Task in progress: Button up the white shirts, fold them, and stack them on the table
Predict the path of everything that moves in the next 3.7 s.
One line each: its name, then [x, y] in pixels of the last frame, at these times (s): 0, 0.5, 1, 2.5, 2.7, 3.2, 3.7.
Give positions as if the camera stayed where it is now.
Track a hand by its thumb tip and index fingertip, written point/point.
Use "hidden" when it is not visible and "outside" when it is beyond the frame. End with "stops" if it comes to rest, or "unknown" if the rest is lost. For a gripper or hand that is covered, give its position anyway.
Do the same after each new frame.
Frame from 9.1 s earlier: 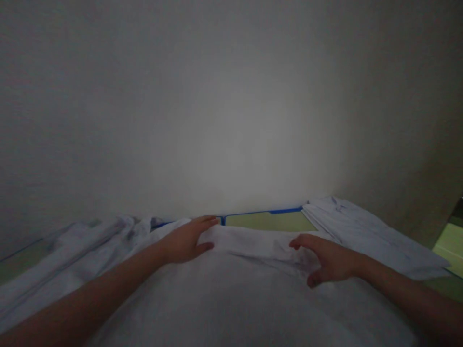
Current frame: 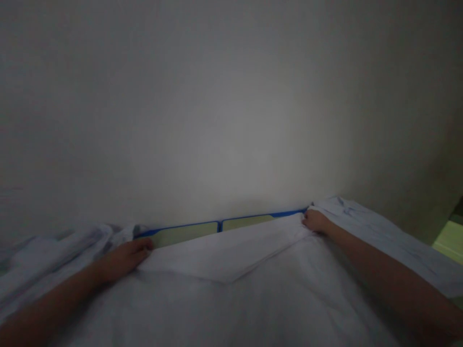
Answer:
white button-up shirt: [239, 284] [239, 291] hidden [216, 332] [215, 328] [214, 334] [212, 344]
left hand: [151, 250]/[153, 253] [157, 260]/[156, 255] [179, 262]/[185, 237] [156, 316]/[160, 271] [161, 299]/[167, 261] [148, 285]/[147, 258] [148, 282]/[141, 255]

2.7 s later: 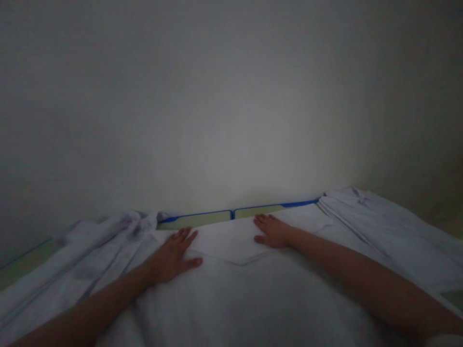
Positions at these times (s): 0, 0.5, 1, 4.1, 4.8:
white button-up shirt: [242, 280] [242, 284] [242, 290] [236, 279] [228, 269]
left hand: [198, 260]/[197, 232] [186, 250]/[181, 230] [186, 247]/[176, 228] outside [181, 224]/[185, 218]
right hand: [256, 241]/[254, 221] [298, 226]/[297, 212] [292, 227]/[291, 212] outside [274, 282]/[261, 248]

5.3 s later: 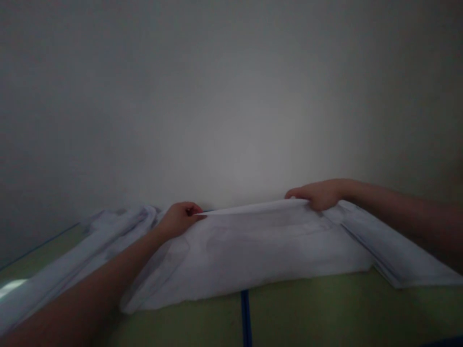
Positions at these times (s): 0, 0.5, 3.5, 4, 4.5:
left hand: [205, 215]/[202, 217] [215, 237]/[221, 235] [128, 302]/[154, 281] unknown
right hand: [312, 206]/[289, 206] [275, 142]/[273, 139] [230, 232]/[232, 228] [228, 227]/[229, 227] [310, 236]/[303, 223]

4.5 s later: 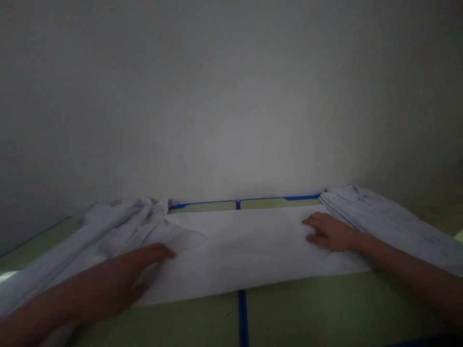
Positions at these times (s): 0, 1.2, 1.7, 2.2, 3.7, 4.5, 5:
white button-up shirt: [242, 251] [249, 241] [247, 241] [253, 239] [287, 237] [312, 229] [313, 231]
right hand: [310, 240]/[303, 226] [358, 258]/[344, 252] [342, 231]/[337, 228] [274, 228]/[271, 212] [352, 238]/[364, 242] [397, 225]/[377, 219] [362, 173]/[368, 169]

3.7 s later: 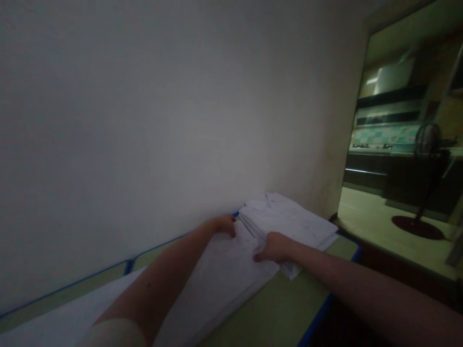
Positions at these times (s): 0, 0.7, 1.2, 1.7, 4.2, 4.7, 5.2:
white button-up shirt: [188, 299] [205, 280] [195, 291] [153, 321] hidden outside outside
left hand: [234, 237]/[237, 228] [243, 207]/[253, 204] [208, 190]/[214, 185] [87, 299]/[110, 292] unknown
right hand: [256, 263]/[270, 258] [279, 237]/[269, 233] [229, 198]/[236, 191] outside [103, 329]/[105, 306] [143, 274]/[144, 270] [167, 253]/[169, 257]

